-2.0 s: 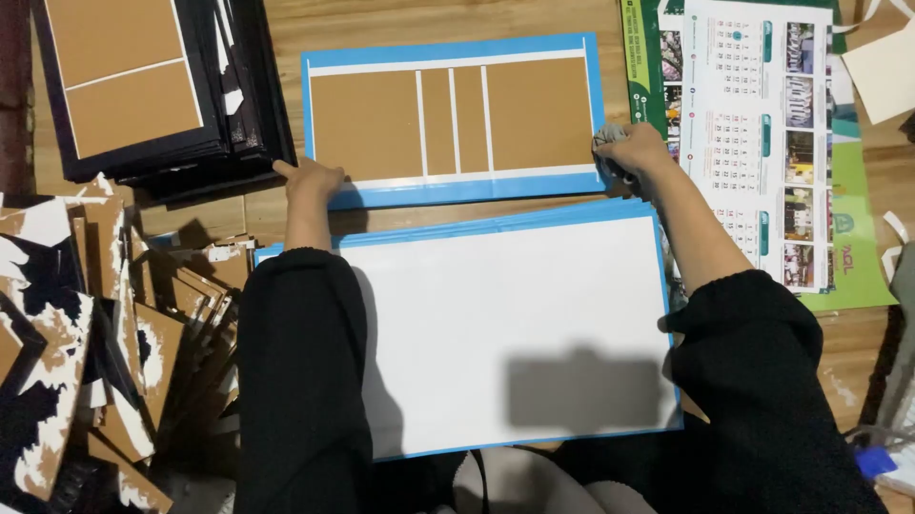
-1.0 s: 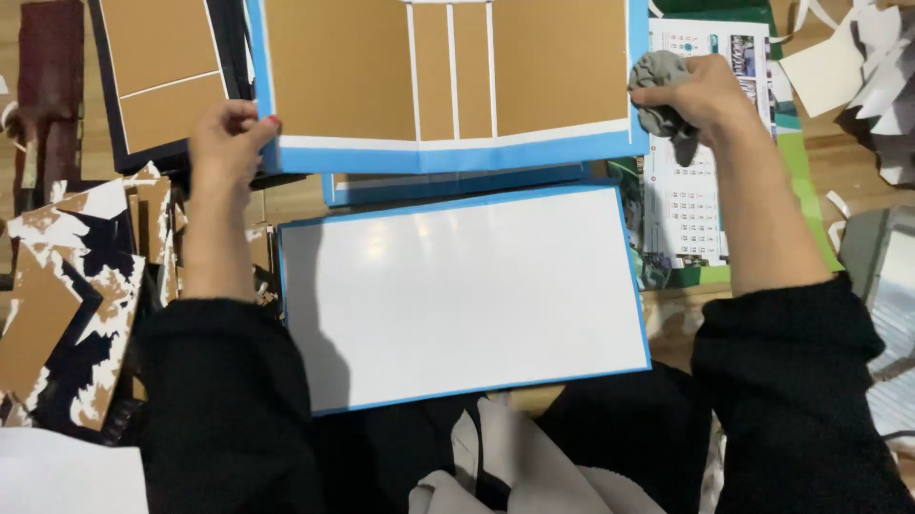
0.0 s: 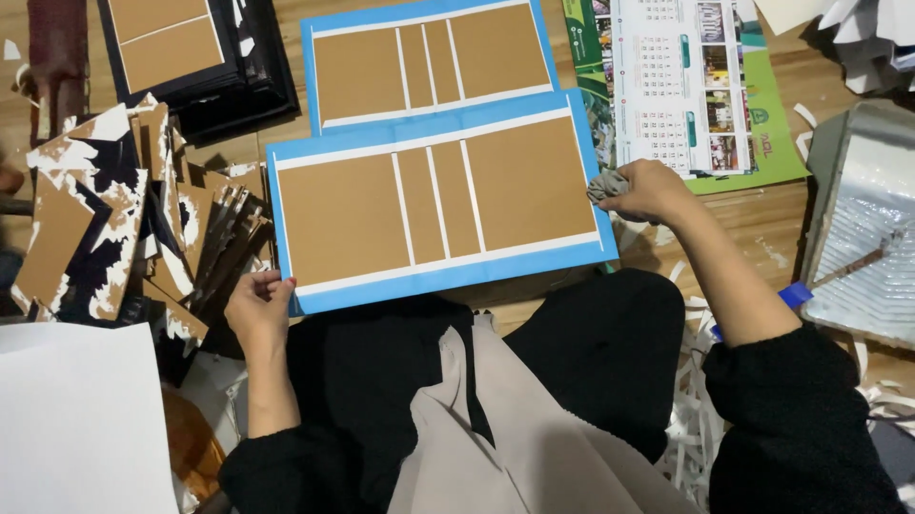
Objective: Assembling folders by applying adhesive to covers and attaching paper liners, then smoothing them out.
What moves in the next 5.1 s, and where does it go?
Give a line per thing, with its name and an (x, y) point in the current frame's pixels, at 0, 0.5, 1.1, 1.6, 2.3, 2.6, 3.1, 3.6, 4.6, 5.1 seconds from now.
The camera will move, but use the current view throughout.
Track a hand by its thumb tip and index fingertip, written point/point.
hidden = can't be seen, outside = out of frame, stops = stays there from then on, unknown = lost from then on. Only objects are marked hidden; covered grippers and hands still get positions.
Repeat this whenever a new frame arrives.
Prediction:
grey wiping cloth: (609, 190) (707, 250) (681, 260) stops
glue roller with blue handle: (836, 276) (836, 276) (836, 276) (836, 276) (894, 282) (854, 268) (858, 269) (852, 212) (642, 49) (637, 36)
left hand: (289, 282)/(277, 276) (413, 234)/(393, 213) (540, 226)/(542, 211) (539, 224)/(540, 211) (534, 234)/(536, 217) (535, 235)/(537, 220) (536, 234)/(537, 218) (564, 213)/(557, 178) (582, 207)/(570, 161) (583, 205)/(573, 151)
right hand: (599, 210)/(616, 198) (686, 230)/(695, 209) (726, 242)/(768, 176) (766, 288)/(833, 308) (855, 305)/(913, 297) (832, 307)/(852, 277) (837, 309)/(857, 274) (829, 255)/(851, 210) (639, 103)/(642, 69) (636, 80)/(638, 52)

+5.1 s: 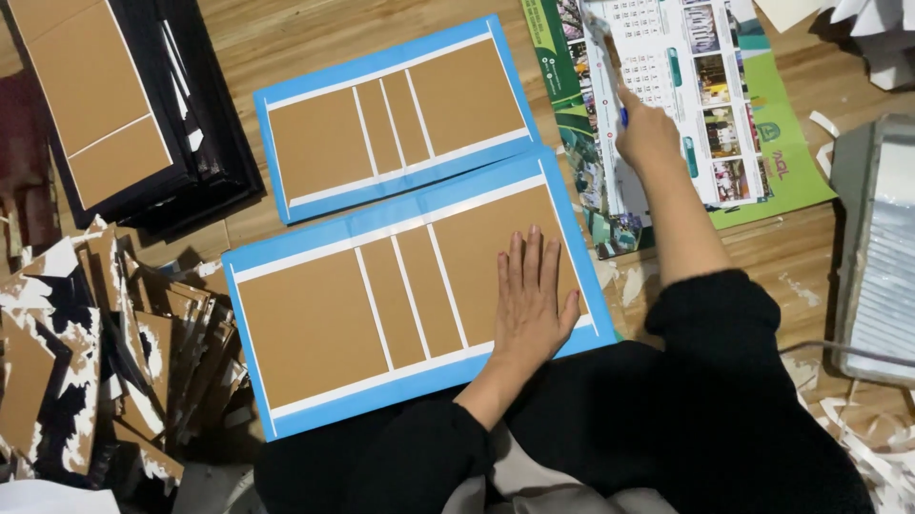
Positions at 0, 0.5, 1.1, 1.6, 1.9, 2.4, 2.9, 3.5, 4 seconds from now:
glue roller with blue handle: (618, 79) (650, 164) (658, 34) (714, 146) (723, 145) (700, 154) (705, 84) (718, 58) (761, 252)
left hand: (575, 290)/(554, 238) (575, 291)/(551, 239) (572, 293)/(547, 239) (642, 276)/(630, 252) (615, 266)/(605, 237) (614, 276)/(597, 266) (601, 319)/(588, 270) (609, 312)/(596, 260) (632, 331)/(611, 276)
right hand: (623, 123)/(622, 90) (655, 224)/(656, 174) (661, 87)/(661, 44) (714, 194)/(717, 153) (716, 196)/(723, 147) (687, 209)/(696, 168) (704, 135)/(709, 95) (713, 110)/(722, 65) (752, 314)/(766, 263)

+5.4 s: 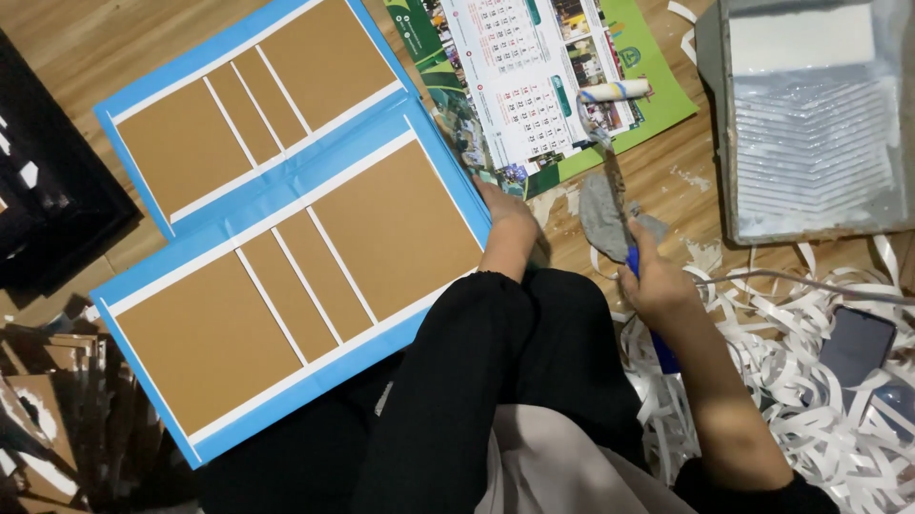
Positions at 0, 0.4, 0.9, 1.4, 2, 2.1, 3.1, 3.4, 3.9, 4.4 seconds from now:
glue roller with blue handle: (622, 214) (614, 218) (532, 101) (514, 115) (474, 79) (456, 42) (559, 240) (530, 209) (544, 238) (590, 244)
left hand: (529, 217)/(516, 205) (530, 220)/(518, 210) (523, 209)/(514, 202) (519, 213)/(508, 199) (535, 225)/(518, 205) (530, 246)/(520, 213) (462, 301)/(454, 275) (388, 307)/(359, 279) (388, 299)/(346, 267) (387, 296)/(340, 265)
right hand: (620, 271)/(629, 226) (617, 287)/(624, 226) (532, 158)/(533, 110) (524, 168)/(519, 120) (490, 132)/(482, 85) (474, 94)/(465, 47) (563, 288)/(569, 234) (523, 264)/(531, 208) (551, 279)/(543, 228) (607, 289)/(581, 233)

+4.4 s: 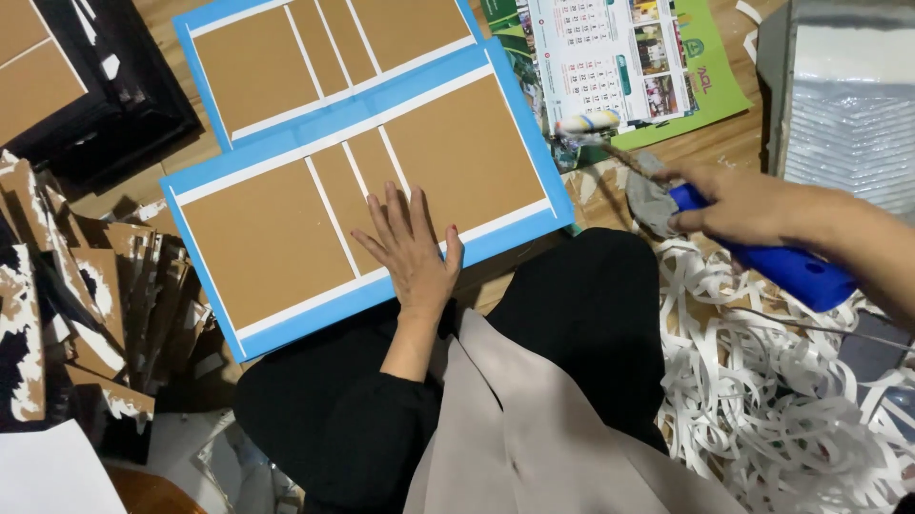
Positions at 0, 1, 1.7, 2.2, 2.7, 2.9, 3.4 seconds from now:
glue roller with blue handle: (665, 186) (686, 92) (755, 157) (772, 168) (909, 147) (860, 174) (803, 152)
right hand: (677, 228)/(653, 179) (683, 133)/(683, 86) (756, 191)/(744, 144) (778, 201)/(763, 163) (863, 188)/(873, 204) (829, 204)/(868, 206) (736, 114)/(729, 112)

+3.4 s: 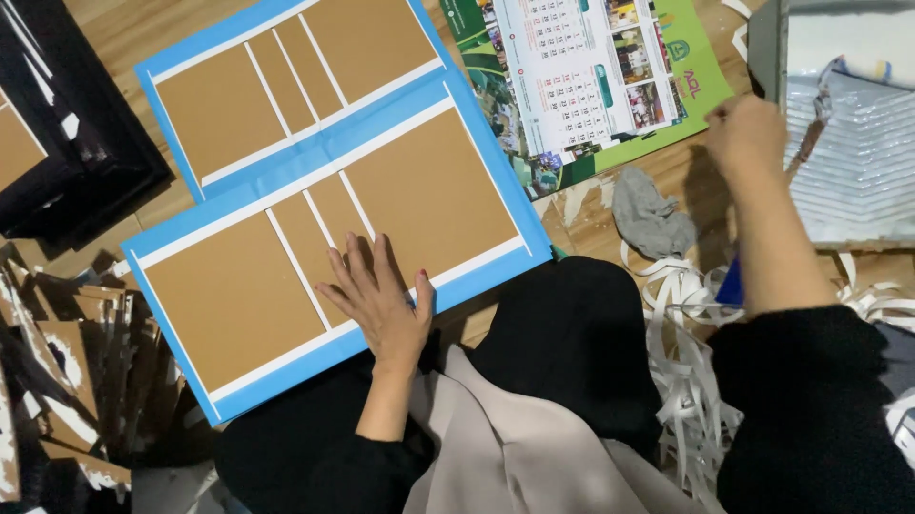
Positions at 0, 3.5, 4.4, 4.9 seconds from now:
calendar sheet with white back: (583, 60) (195, 303) (81, 243) (39, 255)

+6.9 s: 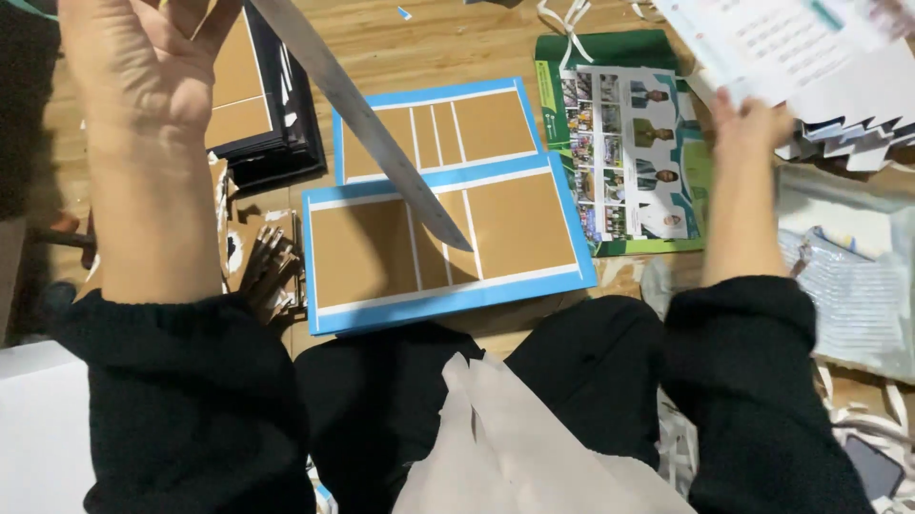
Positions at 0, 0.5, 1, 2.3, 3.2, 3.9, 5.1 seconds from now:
calendar sheet with white back: hidden (381, 105) (458, 118) (444, 228) (448, 228) (450, 231) (446, 223)
calendar sheet with white back: (779, 36) (634, 151) (641, 145) stops
right hand: (749, 108)/(784, 108) (632, 183)/(642, 189) (503, 198)/(497, 211) (570, 205)/(577, 205) (571, 203)/(580, 204) (581, 208)/(584, 207) (651, 224)/(645, 224)

